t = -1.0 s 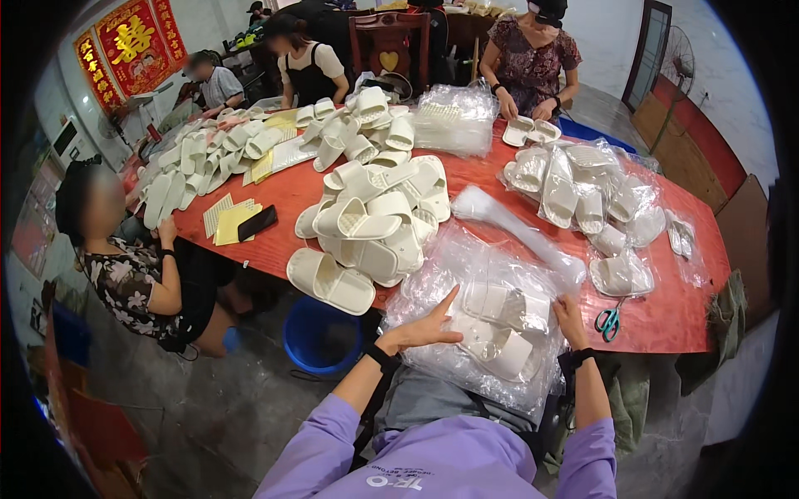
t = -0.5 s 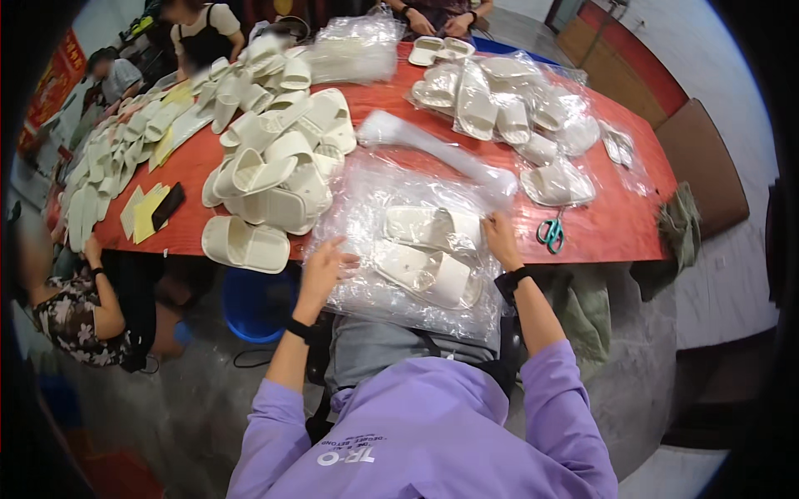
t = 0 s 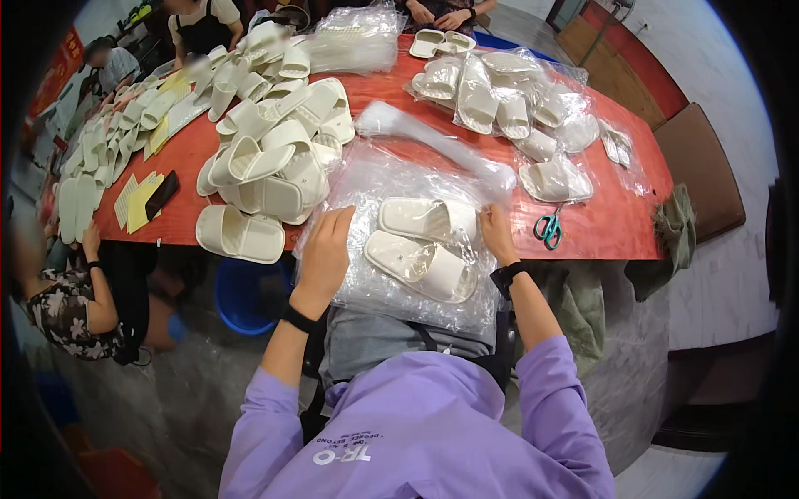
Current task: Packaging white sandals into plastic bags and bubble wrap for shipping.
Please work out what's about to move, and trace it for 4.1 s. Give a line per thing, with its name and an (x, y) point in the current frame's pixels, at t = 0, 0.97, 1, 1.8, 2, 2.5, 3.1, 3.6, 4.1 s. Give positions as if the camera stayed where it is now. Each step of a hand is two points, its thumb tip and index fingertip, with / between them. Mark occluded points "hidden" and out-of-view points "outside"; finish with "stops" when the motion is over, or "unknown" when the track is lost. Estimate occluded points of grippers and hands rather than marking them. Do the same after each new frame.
pair of white sandals: (424, 245) (424, 245) (424, 245) (422, 240) (423, 241) (409, 231) (276, 213) (260, 190) (260, 126)
left hand: (335, 231)/(347, 205) (354, 221)/(356, 217) (358, 229)/(358, 223) (396, 221)/(394, 205) (401, 225)/(389, 208) (385, 204)/(380, 191) (243, 226)/(244, 221) (226, 214)/(228, 211) (253, 144)/(254, 151)
right hand: (482, 212)/(485, 212) (453, 242)/(469, 212) (452, 241)/(468, 211) (457, 246)/(471, 216) (458, 245)/(471, 215) (460, 242)/(471, 213) (443, 272)/(462, 220) stops

